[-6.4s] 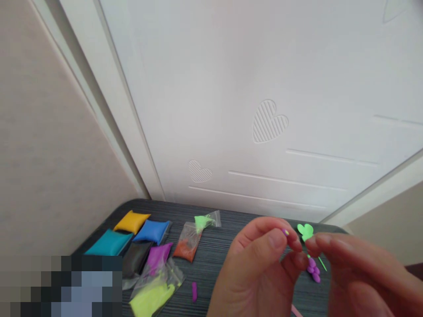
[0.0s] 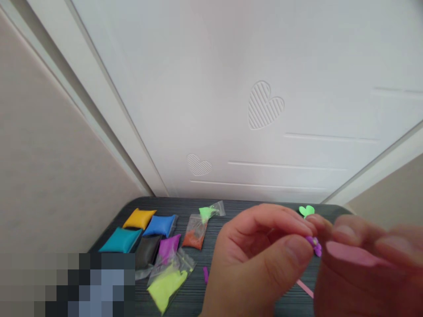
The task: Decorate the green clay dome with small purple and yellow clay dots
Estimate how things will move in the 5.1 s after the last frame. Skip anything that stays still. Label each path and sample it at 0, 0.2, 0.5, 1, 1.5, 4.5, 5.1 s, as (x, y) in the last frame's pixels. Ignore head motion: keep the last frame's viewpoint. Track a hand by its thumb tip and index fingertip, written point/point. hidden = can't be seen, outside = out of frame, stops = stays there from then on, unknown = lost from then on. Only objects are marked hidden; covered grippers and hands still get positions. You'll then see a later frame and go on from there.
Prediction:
thin pink sculpting tool: hidden hidden (357, 197) (322, 188) (316, 191) hidden hidden
small purple and yellow clay dot: (313, 240) (292, 229) (287, 214) (276, 204) (274, 205) hidden hidden
left hand: (314, 245)/(305, 231) (299, 228)/(294, 222) (289, 212)/(289, 210) (271, 205)/(274, 197) (268, 205)/(273, 198) unknown

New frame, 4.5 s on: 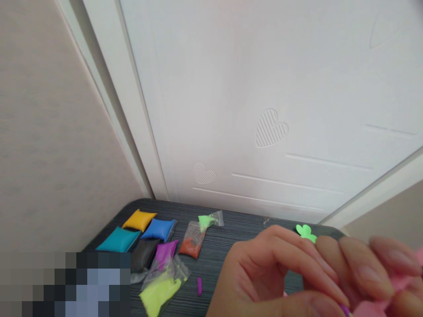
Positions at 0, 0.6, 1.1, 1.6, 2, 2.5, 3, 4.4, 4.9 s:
thin pink sculpting tool: (395, 286) (380, 259) (362, 251) (414, 263) hidden outside outside stops
small purple and yellow clay dot: hidden (316, 267) (293, 241) (259, 216) (254, 220) (185, 188) (261, 218) (312, 239) (309, 236)
right hand: (393, 287)/(403, 272) (379, 270)/(383, 254) (347, 255)/(356, 245) (375, 267)/(379, 246) (398, 292)/(394, 265) outside (302, 256)/(304, 236) (310, 245)/(315, 238) (309, 246)/(311, 239)

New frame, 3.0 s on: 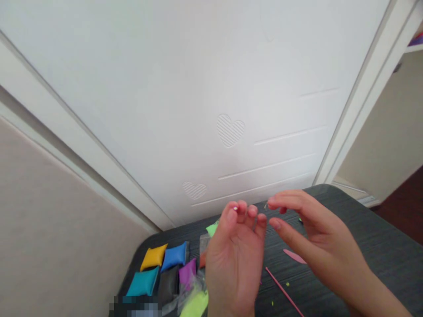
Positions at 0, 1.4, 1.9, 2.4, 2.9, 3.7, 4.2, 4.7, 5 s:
green clay mushroom with purple dots: (256, 245) (256, 245) (256, 245) (256, 245) (256, 245) (256, 245) (253, 244) (249, 207) (264, 206)
small purple and yellow clay dot: (235, 209) (275, 207) (272, 206) (274, 207) (276, 206) (345, 168) (367, 164) (345, 180) (317, 204)
left hand: (231, 209)/(233, 205) (269, 210)/(275, 206) (266, 209)/(271, 204) (271, 210)/(271, 206) (261, 208)/(269, 207) (250, 264)/(245, 253) (252, 253)/(250, 252) (254, 214)/(245, 208) (274, 210)/(256, 199)
right hand: (275, 222)/(271, 207) (277, 211)/(276, 205) (275, 213)/(272, 208) (277, 213)/(273, 208) (278, 211)/(276, 209) (347, 172)/(346, 167) (367, 170)/(364, 162) (347, 184)/(344, 180) (317, 207)/(319, 207)

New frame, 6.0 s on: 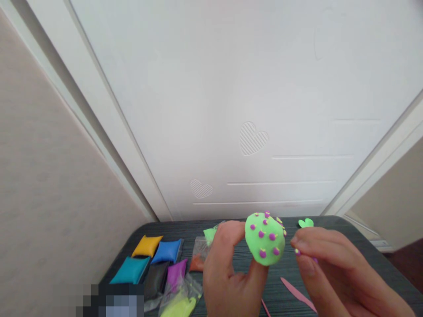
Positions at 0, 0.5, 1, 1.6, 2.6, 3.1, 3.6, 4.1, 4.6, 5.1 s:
green clay mushroom with purple dots: (265, 238) (269, 239) (274, 248) (273, 251) (269, 254) (273, 257) (277, 258) (280, 256) (285, 262) (283, 263)
small purple and yellow clay dot: (297, 252) (305, 245) (304, 254) (308, 259) (303, 267) (303, 267) (302, 265) (304, 258) (309, 255) (308, 257)
left hand: (266, 246)/(260, 228) (272, 242)/(265, 228) (270, 256)/(261, 237) (270, 257)/(259, 239) (282, 260)/(264, 238) (282, 262)/(266, 244) (282, 262)/(266, 246) (279, 262)/(267, 242) (290, 276)/(281, 253) (290, 274)/(279, 249)
right hand: (300, 259)/(296, 253) (307, 252)/(302, 244) (308, 260)/(305, 257) (312, 269)/(307, 261) (307, 278)/(301, 269) (316, 267)/(309, 267) (307, 269)/(302, 269) (309, 265)/(306, 259) (312, 264)/(309, 258) (308, 267)/(307, 262)

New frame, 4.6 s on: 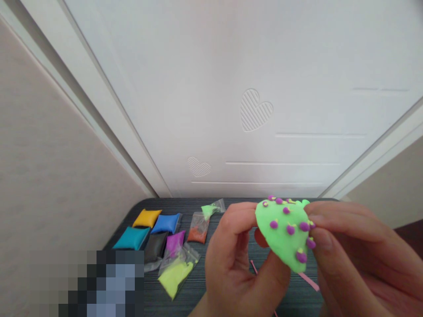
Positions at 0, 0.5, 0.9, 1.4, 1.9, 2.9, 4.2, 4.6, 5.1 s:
green clay mushroom with purple dots: (284, 232) (281, 232) (281, 230) (280, 229) (280, 228) (262, 207) (245, 197) (260, 213) (271, 231)
left hand: (287, 246)/(280, 222) (287, 244)/(278, 216) (283, 236)/(272, 215) (279, 231)/(269, 214) (279, 230)/(273, 213) (252, 206)/(257, 192) (236, 192)/(240, 184) (253, 214)/(251, 199) (267, 234)/(256, 212)
right hand: (315, 234)/(312, 227) (310, 236)/(309, 231) (311, 233)/(313, 234) (309, 234)/(308, 232) (302, 230)/(304, 230) (295, 228)/(293, 216) (299, 216)/(292, 206) (308, 224)/(302, 214) (324, 248)/(308, 239)

